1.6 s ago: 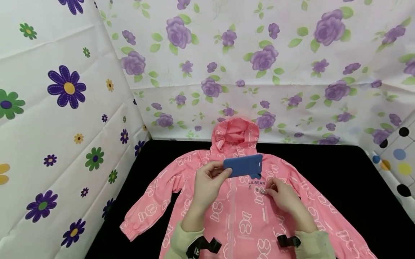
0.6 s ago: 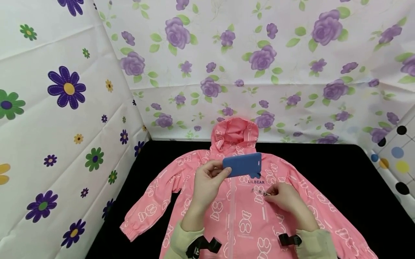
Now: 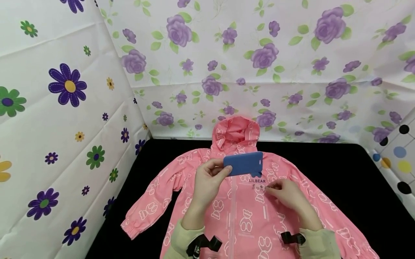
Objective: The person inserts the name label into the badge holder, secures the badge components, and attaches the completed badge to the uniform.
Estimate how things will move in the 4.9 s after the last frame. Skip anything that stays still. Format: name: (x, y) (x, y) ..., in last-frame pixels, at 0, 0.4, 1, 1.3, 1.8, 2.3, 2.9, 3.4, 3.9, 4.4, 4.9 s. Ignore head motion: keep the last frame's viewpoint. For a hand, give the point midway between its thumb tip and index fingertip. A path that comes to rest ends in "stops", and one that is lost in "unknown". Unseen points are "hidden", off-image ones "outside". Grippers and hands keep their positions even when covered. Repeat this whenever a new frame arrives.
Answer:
blue badge holder: (243, 164) (245, 166) (245, 166) (246, 167) (247, 168) (259, 177) (258, 193) (251, 198) stops
metal badge clip with safety pin: (262, 188) (269, 177) (280, 164) (279, 165) (277, 166) (275, 169) (266, 178) (259, 182) (256, 183) stops
left hand: (228, 165) (229, 165) (228, 164) (229, 165) (230, 165) (227, 160) (242, 170) (249, 184) (250, 188) stops
right hand: (262, 187) (267, 171) (277, 160) (277, 160) (274, 160) (273, 162) (264, 170) (258, 174) (256, 175) stops

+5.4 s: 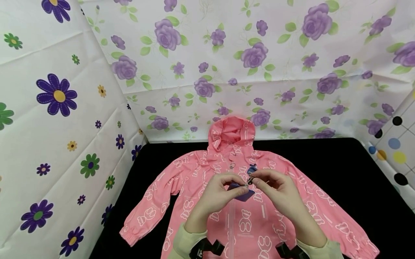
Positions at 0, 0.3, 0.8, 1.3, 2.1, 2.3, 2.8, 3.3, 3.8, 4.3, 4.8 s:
blue badge holder: (241, 192) (241, 194) (237, 194) (235, 192) (236, 206) (239, 205) (233, 202) (232, 204) (236, 201) (240, 203) (241, 200)
metal badge clip with safety pin: (250, 181) (250, 182) (245, 173) (242, 171) (251, 182) (252, 184) (251, 186) (251, 190) (250, 177) (253, 179) (250, 180)
left hand: (244, 186) (244, 187) (240, 183) (238, 181) (244, 191) (245, 191) (246, 188) (245, 187) (236, 180) (239, 183) (241, 182)
right hand: (250, 177) (251, 176) (253, 171) (256, 168) (250, 176) (252, 177) (254, 179) (252, 184) (257, 169) (257, 172) (253, 173)

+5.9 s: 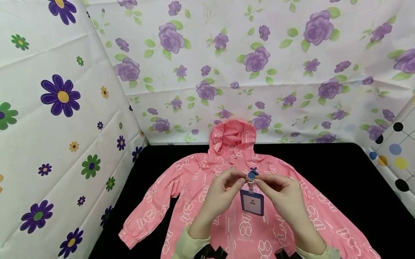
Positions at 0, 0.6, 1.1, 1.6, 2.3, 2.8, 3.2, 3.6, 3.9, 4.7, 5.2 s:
blue badge holder: (252, 203) (249, 215) (246, 219) (239, 217) (236, 218) (235, 218) (234, 218) (235, 218) (233, 218) (237, 209) (238, 206)
metal badge clip with safety pin: (250, 183) (250, 188) (247, 190) (245, 190) (243, 191) (243, 192) (242, 193) (242, 192) (241, 192) (242, 186) (241, 185)
left hand: (242, 177) (244, 182) (242, 182) (241, 182) (240, 183) (240, 184) (240, 185) (240, 184) (239, 183) (238, 178) (237, 177)
right hand: (252, 178) (252, 178) (250, 180) (249, 182) (248, 183) (247, 184) (246, 184) (247, 184) (247, 184) (247, 181) (246, 180)

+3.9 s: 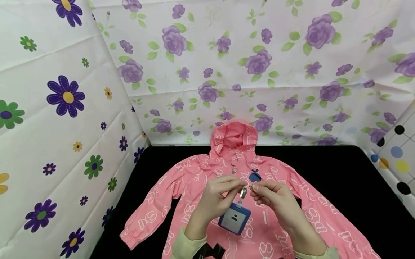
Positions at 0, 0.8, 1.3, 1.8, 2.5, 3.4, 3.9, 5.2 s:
blue badge holder: (235, 219) (239, 211) (240, 207) (240, 207) (222, 200) (204, 201) stops
metal badge clip with safety pin: (243, 193) (243, 187) (242, 186) (243, 185) (220, 176) (205, 176) (208, 178) (209, 180)
left hand: (241, 184) (239, 179) (239, 178) (238, 177) (217, 168) (202, 168) (206, 171) (207, 173)
right hand: (248, 185) (249, 183) (247, 181) (247, 181) (242, 179) (221, 170) (214, 167) (212, 170)

